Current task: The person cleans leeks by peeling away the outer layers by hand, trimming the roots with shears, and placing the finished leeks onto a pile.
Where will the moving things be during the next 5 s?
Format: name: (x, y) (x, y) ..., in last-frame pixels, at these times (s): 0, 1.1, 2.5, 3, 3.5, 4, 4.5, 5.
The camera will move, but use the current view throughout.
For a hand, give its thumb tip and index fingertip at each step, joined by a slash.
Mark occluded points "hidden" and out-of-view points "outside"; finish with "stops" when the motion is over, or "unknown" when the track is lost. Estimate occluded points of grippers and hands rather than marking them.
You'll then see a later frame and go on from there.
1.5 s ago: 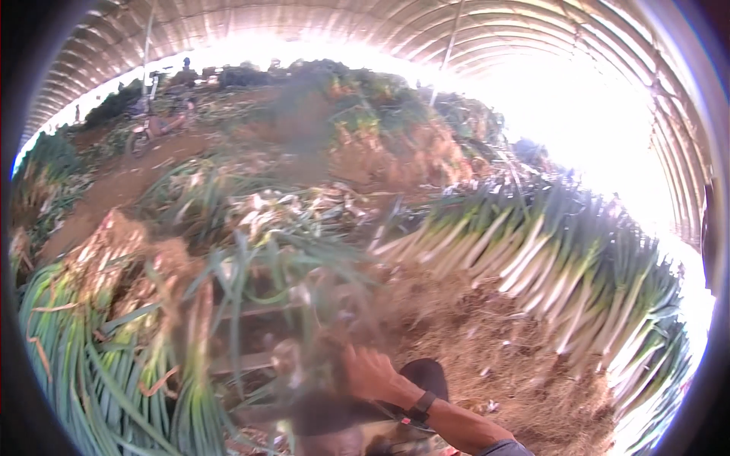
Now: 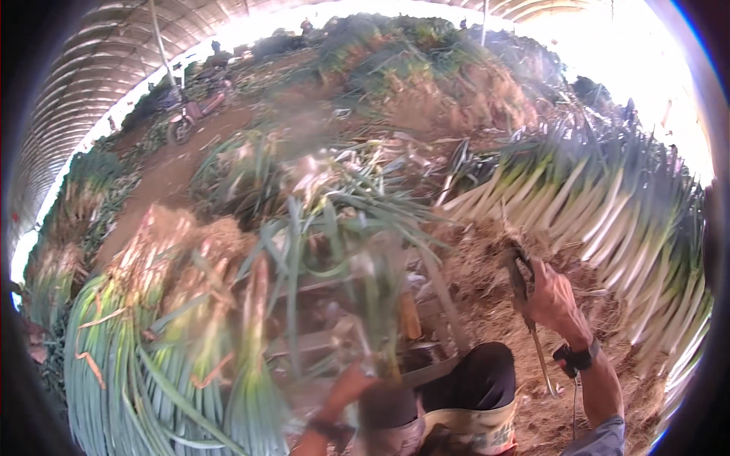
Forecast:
dark hand tool with hose: (519, 271) (443, 340) (438, 349) (437, 347) (437, 344) (431, 353) (391, 390) (365, 364)
small bunch of leeks: (253, 348) hidden (248, 343) (309, 355) (315, 364) (317, 361) (325, 352) (325, 346)
leek: hidden hidden hidden hidden (247, 336) (247, 358) stops
loose green leek leaf: hidden (288, 228) (321, 230) (321, 230) (321, 230) hidden hidden hidden
left hand: (381, 381)/(367, 360) (280, 233)/(264, 219) (244, 354)/(227, 339) (296, 370)/(285, 354) (266, 359)/(246, 345) (330, 377)/(313, 373) (352, 370)/(331, 364) (352, 361)/(334, 355)
right hand: (518, 301)/(534, 266) (458, 372)/(459, 322) (458, 375)/(458, 324) (456, 375)/(455, 324) (457, 373)/(456, 323) (442, 381)/(442, 335) (410, 415)/(407, 380) (383, 387)/(389, 358)

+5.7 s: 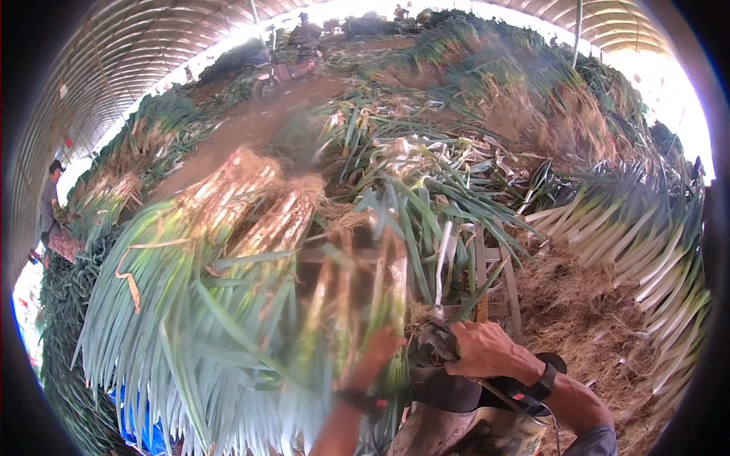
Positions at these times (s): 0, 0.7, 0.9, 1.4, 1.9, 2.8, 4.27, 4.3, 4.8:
dark hand tool with hose: (439, 339) (421, 286) (417, 283) (463, 338) (474, 359) (448, 338) (418, 283) (417, 282) (433, 321)
small bunch of leeks: (389, 319) (389, 319) (386, 317) (391, 317) (409, 320) (404, 321) (402, 311) stops
left hand: (404, 342)/(393, 335) (402, 340)/(395, 340) (402, 340)/(392, 339) (404, 342)/(389, 333) (424, 344)/(410, 331) (405, 344)/(400, 333) (385, 335)/(374, 321) (385, 335)/(373, 321) (389, 330)/(375, 320)
right hand: (450, 366)/(460, 335) (431, 312)/(443, 293) (429, 306)/(441, 288) (471, 362)/(480, 335) (481, 391)/(493, 359) (459, 363)/(462, 331) (424, 307)/(435, 291) (423, 305)/(435, 289) (442, 348)/(451, 327)

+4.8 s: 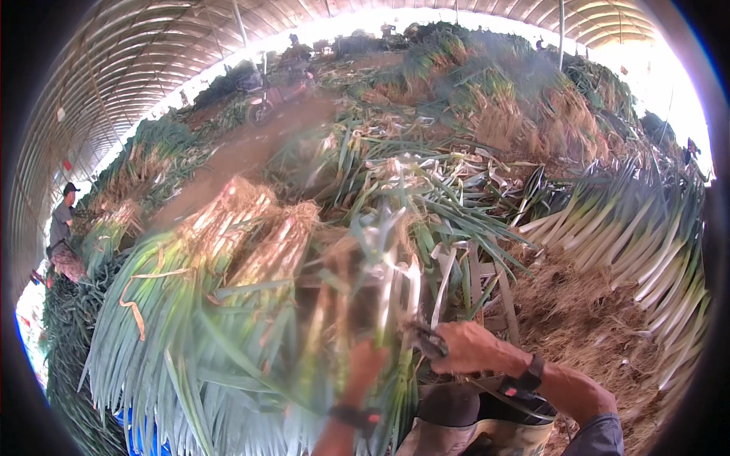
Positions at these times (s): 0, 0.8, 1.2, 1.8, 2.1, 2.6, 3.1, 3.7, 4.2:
dark hand tool with hose: (428, 340) (414, 355) (394, 397) (390, 394) (389, 380) (388, 365) (380, 370) (368, 327) (370, 331)
small bunch of leeks: (395, 336) (402, 361) (372, 351) stops
leek: (341, 325) (341, 325) (340, 349) (340, 350) (340, 350) (342, 351) (336, 350) (344, 336) (351, 337)
dry brown leek leaf: hidden hidden hidden hidden hidden hidden (240, 352) (260, 363) (260, 363)
left hand: (388, 349)/(374, 340) (377, 381)/(372, 374) (348, 369)/(328, 358) (299, 373)/(296, 374) (220, 374)/(206, 366) (343, 381)/(334, 378) (255, 361)/(235, 346) (354, 356)/(334, 344) (359, 358)/(344, 350)
right hand: (437, 365)/(446, 344) (427, 380)/(431, 348) (409, 419)/(409, 393) (401, 419)/(404, 390) (403, 401)/(410, 375) (407, 386)/(414, 362) (395, 394)/(404, 368) (378, 352)/(386, 328) (377, 356)/(387, 328)

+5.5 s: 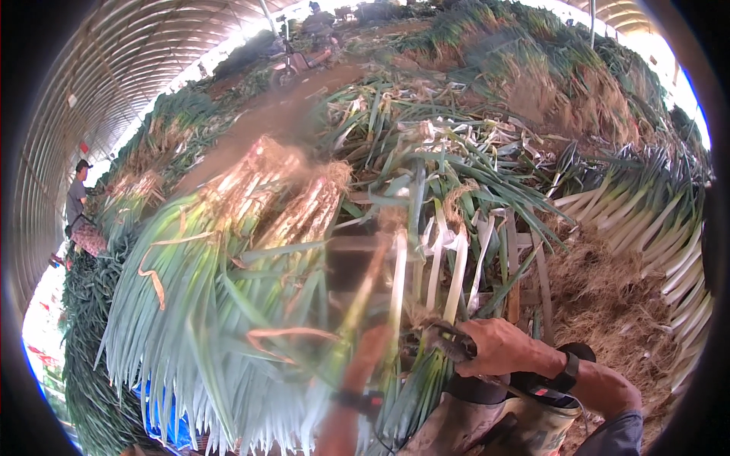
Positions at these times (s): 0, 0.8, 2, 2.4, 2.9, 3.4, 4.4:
dark hand tool with hose: (451, 341) (450, 373) (436, 321) (449, 356) (449, 382) (430, 344) (448, 331)
left hand: (389, 342)/(391, 326) (390, 335)/(378, 321) (389, 331)/(382, 324) (378, 328)/(385, 322) (376, 326)/(380, 318) (387, 344)/(374, 330) (410, 340)/(391, 318)
right hand: (464, 370)/(467, 336) (460, 387)/(440, 359) (449, 350)/(463, 325) (459, 383)/(464, 354) (461, 396)/(438, 365) (446, 368)/(448, 340) (460, 358)/(465, 328)

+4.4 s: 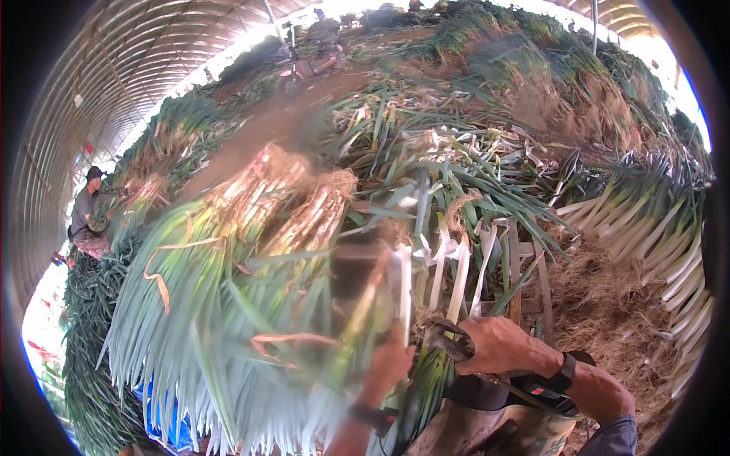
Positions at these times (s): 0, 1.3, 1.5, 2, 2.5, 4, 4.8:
dark hand tool with hose: (449, 339) (408, 344) (414, 327) (407, 299) (412, 299) (416, 388) (411, 323)
leek: (358, 319) (370, 329) (376, 324) (373, 325) (375, 324) (368, 337) (370, 321)
left hand: (412, 348)/(394, 326) (364, 350)/(355, 344) (369, 349)/(361, 343) (364, 353)/(360, 345) (367, 349)/(353, 334) (380, 375)/(356, 361) (377, 352)/(363, 348)
right hand: (461, 365)/(467, 336) (416, 375)/(433, 345) (421, 357)/(436, 329) (415, 326)/(421, 302) (422, 324)/(429, 306) (432, 412)/(431, 384) (420, 351)/(427, 329)

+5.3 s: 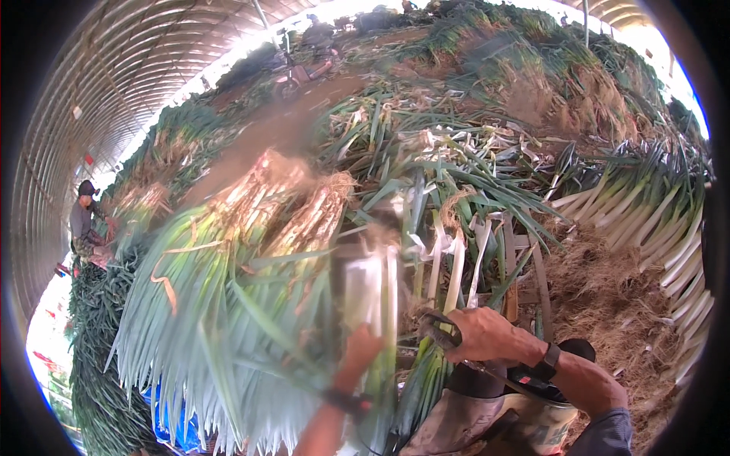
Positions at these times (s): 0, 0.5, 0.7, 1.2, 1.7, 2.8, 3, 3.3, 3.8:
dark hand tool with hose: (439, 328) (486, 308) (496, 316) hidden hidden hidden hidden hidden hidden
small bunch of leeks: (443, 306) (428, 312) (433, 314) (433, 307) (432, 304) (483, 295) (505, 332) (528, 368) (508, 393)
left hand: (385, 336)/(371, 330) (399, 341)/(383, 316) (412, 339)/(404, 309) (427, 335)/(418, 335) (429, 339)/(417, 336) (405, 333)/(402, 321) (417, 342)/(415, 320) (429, 340)/(422, 319) (430, 369)/(414, 355)
right hand: (451, 355)/(455, 330) (488, 332)/(508, 306) (502, 335)/(519, 314) (460, 327)/(469, 322) (471, 279)/(475, 271) (429, 312)/(414, 309) (410, 321)/(411, 315) (405, 333)/(416, 322) (432, 246)/(441, 198)

